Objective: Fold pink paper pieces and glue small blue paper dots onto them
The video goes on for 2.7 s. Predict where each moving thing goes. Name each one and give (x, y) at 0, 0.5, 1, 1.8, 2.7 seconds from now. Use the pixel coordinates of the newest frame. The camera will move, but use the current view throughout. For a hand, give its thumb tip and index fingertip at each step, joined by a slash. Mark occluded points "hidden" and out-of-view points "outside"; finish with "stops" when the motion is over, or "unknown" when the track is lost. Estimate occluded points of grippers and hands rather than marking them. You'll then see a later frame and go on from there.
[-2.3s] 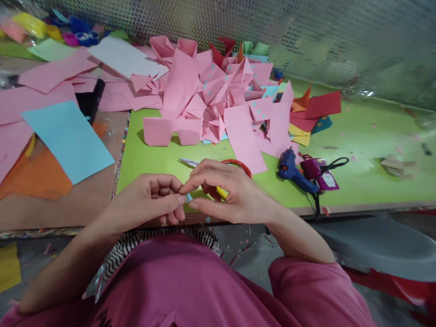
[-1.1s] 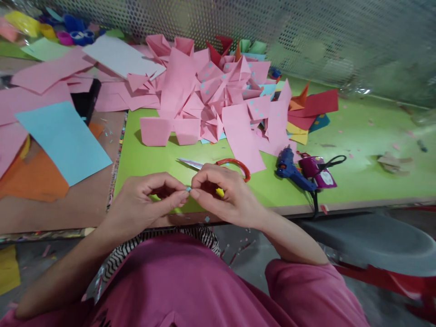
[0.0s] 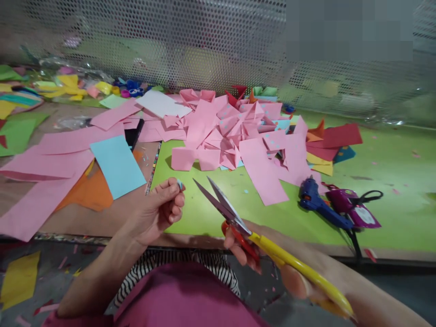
scissors with red and yellow handles: (244, 233) (237, 236) (237, 237) (235, 242) (251, 219)
small folded blue paper piece: (181, 185) (181, 185) (180, 186) (185, 199) (190, 197)
left hand: (187, 185)/(176, 188) (187, 187)/(176, 190) (184, 186)/(176, 190) (191, 201)/(182, 201) (197, 202)/(184, 198)
right hand: (236, 220)/(228, 249) (232, 244)/(222, 257) (227, 233)/(222, 253) (246, 265)/(235, 265) (240, 240)/(247, 223)

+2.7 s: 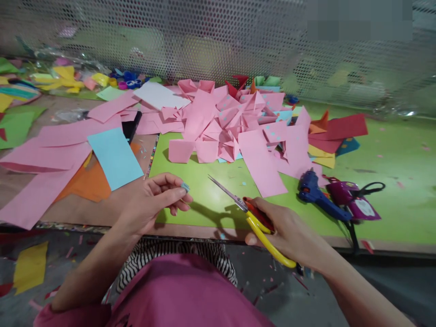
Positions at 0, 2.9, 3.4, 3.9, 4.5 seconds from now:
scissors with red and yellow handles: (248, 210) (272, 168) stops
blue hot glue gun: (318, 194) (318, 194) (326, 190) (364, 189) (205, 150)
left hand: (192, 191)/(180, 188) (157, 147)/(159, 143) unknown
right hand: (236, 230)/(245, 214) (296, 144)/(290, 143) (323, 207)/(324, 187) (301, 198)/(303, 183) (197, 177)/(206, 167)

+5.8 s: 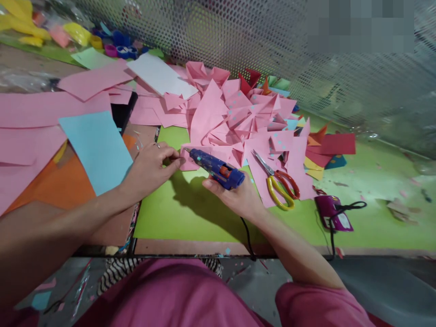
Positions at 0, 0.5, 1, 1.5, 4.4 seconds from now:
blue hot glue gun: (217, 169) (217, 170) (220, 170) (218, 171) (298, 196)
left hand: (183, 157)/(178, 164) (183, 158)/(178, 164) (182, 157)/(177, 163) (184, 157)/(179, 163) (170, 160)/(163, 158)
right hand: (199, 179)/(213, 182) (197, 182)/(218, 184) (199, 181)/(217, 184) (198, 182)/(212, 182) (253, 190)/(251, 191)

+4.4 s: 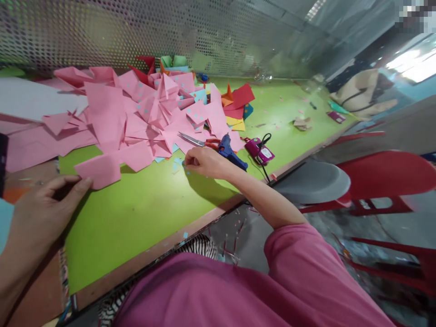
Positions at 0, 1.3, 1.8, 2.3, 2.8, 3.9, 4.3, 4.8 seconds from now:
small blue paper dot: (184, 163) (76, 166) (77, 167) stops
left hand: (87, 183)/(85, 184) (87, 177)/(94, 180) (89, 176)/(96, 179) (88, 176)/(95, 178) (89, 177)/(93, 179) (90, 178)/(88, 181) (89, 181)/(86, 183) (90, 177)/(88, 178)
right hand: (189, 166)/(188, 168) (87, 163)/(91, 158) (111, 170)/(89, 168) (104, 175)/(85, 167) (88, 163)/(93, 158) (145, 137)/(142, 130) (235, 166)/(229, 147) (230, 161)/(227, 148)

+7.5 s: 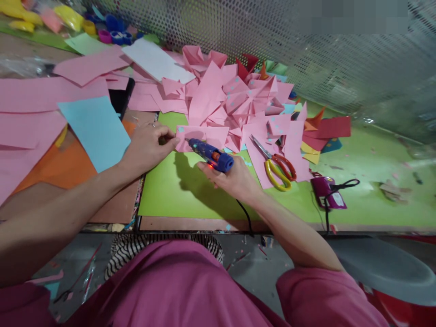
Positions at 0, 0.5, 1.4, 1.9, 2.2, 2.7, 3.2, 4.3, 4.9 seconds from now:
blue hot glue gun: (213, 155) (209, 155) (267, 156) (288, 176) stops
small blue paper dot: hidden hidden hidden hidden hidden (250, 164) hidden (184, 140) (185, 141)
right hand: (194, 163)/(210, 170) (192, 165)/(211, 172) (253, 171)/(264, 165) (290, 176)/(292, 169) (255, 166)/(250, 166) (257, 165)/(253, 167) (192, 141)/(191, 143) (187, 156)/(183, 142) (287, 187)/(286, 168)

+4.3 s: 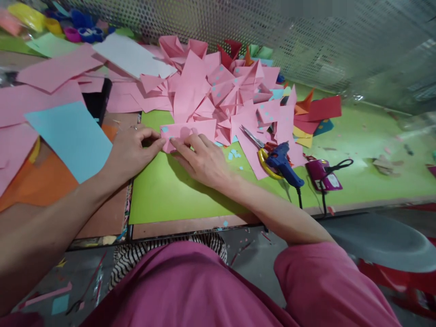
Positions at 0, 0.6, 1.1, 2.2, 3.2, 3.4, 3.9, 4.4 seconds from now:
blue hot glue gun: (281, 163) (282, 162) (236, 172) (207, 158) (236, 160) (270, 148) (282, 153) (282, 153)
right hand: (175, 155)/(170, 142) (282, 174)/(279, 156) (241, 191)/(235, 162) (205, 172)/(205, 160) (232, 174)/(234, 152) (261, 162)/(270, 144) (260, 164)/(256, 164) (241, 159)/(238, 158)

